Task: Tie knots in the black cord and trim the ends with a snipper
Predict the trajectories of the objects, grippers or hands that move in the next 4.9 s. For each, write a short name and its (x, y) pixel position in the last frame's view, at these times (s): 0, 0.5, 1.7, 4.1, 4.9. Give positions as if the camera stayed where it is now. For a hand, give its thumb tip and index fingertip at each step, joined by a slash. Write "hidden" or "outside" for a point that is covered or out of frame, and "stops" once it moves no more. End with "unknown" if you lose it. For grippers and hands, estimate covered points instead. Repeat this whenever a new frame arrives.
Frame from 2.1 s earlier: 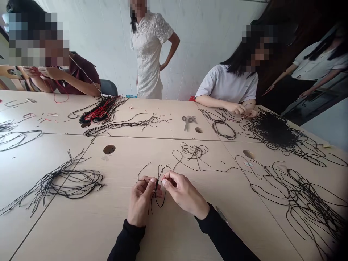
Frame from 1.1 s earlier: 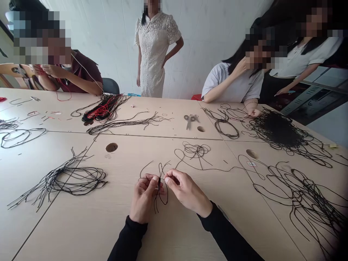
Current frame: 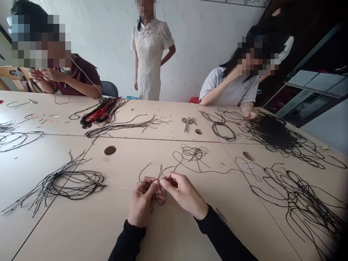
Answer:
knotted black cord: (159, 182) (158, 182) (157, 182) (152, 179) (153, 181)
left hand: (159, 180)/(157, 182) (159, 180)/(159, 182) (159, 179)/(159, 182) (153, 177)/(154, 179) (152, 177)/(154, 180)
right hand: (161, 179)/(162, 184) (162, 178)/(162, 185) (163, 181)/(164, 188) (161, 180)/(157, 192) (158, 176)/(159, 184)

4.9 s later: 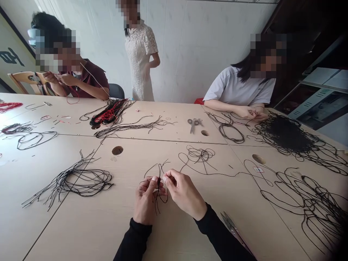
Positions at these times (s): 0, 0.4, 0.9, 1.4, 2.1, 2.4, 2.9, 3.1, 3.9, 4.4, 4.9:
left hand: (159, 177)/(160, 181) (162, 178)/(162, 181) (163, 178)/(164, 182) (159, 177)/(162, 178) (160, 177)/(160, 181) (159, 176)/(160, 181) (159, 177)/(161, 180) (160, 176)/(158, 180) (168, 181)/(168, 190) (160, 178)/(163, 181) (167, 180)/(166, 185)

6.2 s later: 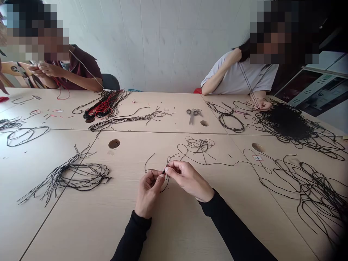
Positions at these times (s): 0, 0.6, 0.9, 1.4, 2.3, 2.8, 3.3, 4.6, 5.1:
knotted black cord: (164, 173) (164, 172) (163, 175) (164, 176) (164, 177) (166, 176) (177, 183) (173, 179) (177, 181)
pink-handled thread snipper: hidden hidden hidden hidden (238, 222) (199, 197) (197, 184) (186, 184) (184, 184)
left hand: (165, 172)/(164, 176) (163, 172)/(163, 172) (160, 171)/(161, 176) (163, 171)/(162, 175) (165, 174)/(164, 176) (165, 175)/(165, 177) (176, 179)/(176, 183) (172, 176)/(171, 178) (177, 178)/(177, 181)
right hand: (165, 168)/(166, 175) (166, 171)/(166, 176) (167, 173)/(165, 176) (168, 173)/(166, 177) (232, 218)/(235, 217) (198, 188)/(199, 193) (184, 180)/(183, 186) (189, 181)/(179, 193) (185, 182)/(178, 196)

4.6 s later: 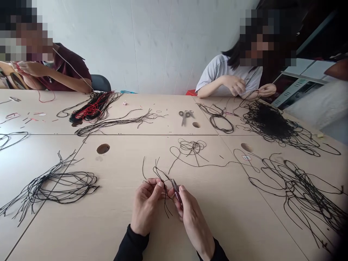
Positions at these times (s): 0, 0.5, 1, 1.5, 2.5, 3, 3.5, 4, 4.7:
pink-handled thread snipper: (177, 191) (174, 191) (172, 192) (172, 193) (171, 194) (181, 191) (184, 190) (186, 193) (171, 193)
left hand: (163, 182)/(163, 184) (169, 185)/(168, 187) (171, 186)/(171, 190) (170, 186)/(170, 190) (169, 186)/(170, 190) (170, 185)/(170, 187) (169, 185)/(170, 188) (166, 182)/(166, 186) (166, 181)/(165, 184)
right hand: (180, 186)/(171, 200) (176, 188)/(170, 203) (176, 187)/(170, 204) (174, 188)/(168, 202) (173, 189)/(170, 203) (172, 187)/(170, 191) (173, 187)/(172, 190) (184, 183)/(174, 192) (172, 190)/(167, 206)

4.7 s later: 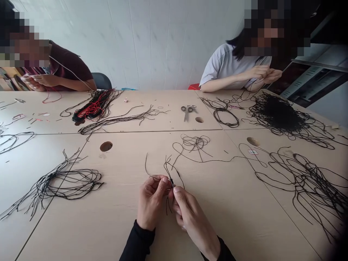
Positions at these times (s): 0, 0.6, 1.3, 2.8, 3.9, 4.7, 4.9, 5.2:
knotted black cord: (171, 181) (173, 182) (174, 181) (172, 182) (165, 193) (163, 199) (165, 195) (157, 196)
pink-handled thread snipper: (175, 189) (175, 188) (175, 187) (175, 187) (171, 205) (167, 197) (172, 182) (126, 200)
left hand: (169, 177)/(169, 180) (172, 180)/(171, 182) (173, 180)/(173, 184) (167, 177)/(169, 181) (154, 207)/(157, 221) (70, 237)/(81, 226) (40, 244)/(50, 233) (118, 233)/(126, 217)
right hand: (175, 185)/(170, 202) (175, 183)/(174, 199) (176, 182)/(174, 197) (179, 181)/(177, 197) (159, 206)/(160, 209) (158, 206)/(166, 213) (164, 185)/(170, 193) (119, 205)/(125, 211)

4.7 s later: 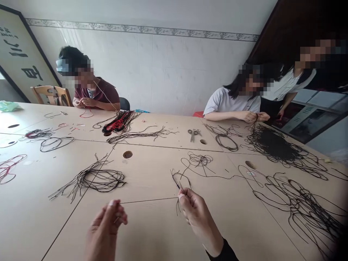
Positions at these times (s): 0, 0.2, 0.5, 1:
knotted black cord: (179, 190) (180, 189) (178, 182) (175, 178)
pink-handled thread snipper: (182, 189) (186, 180) (157, 182) (162, 176)
left hand: (118, 204)/(120, 203) (96, 207)/(97, 206) (152, 203)/(153, 199) (154, 191)/(158, 200)
right hand: (176, 193)/(180, 202) (180, 181)/(183, 189) (154, 183)/(156, 191) (157, 178)/(159, 185)

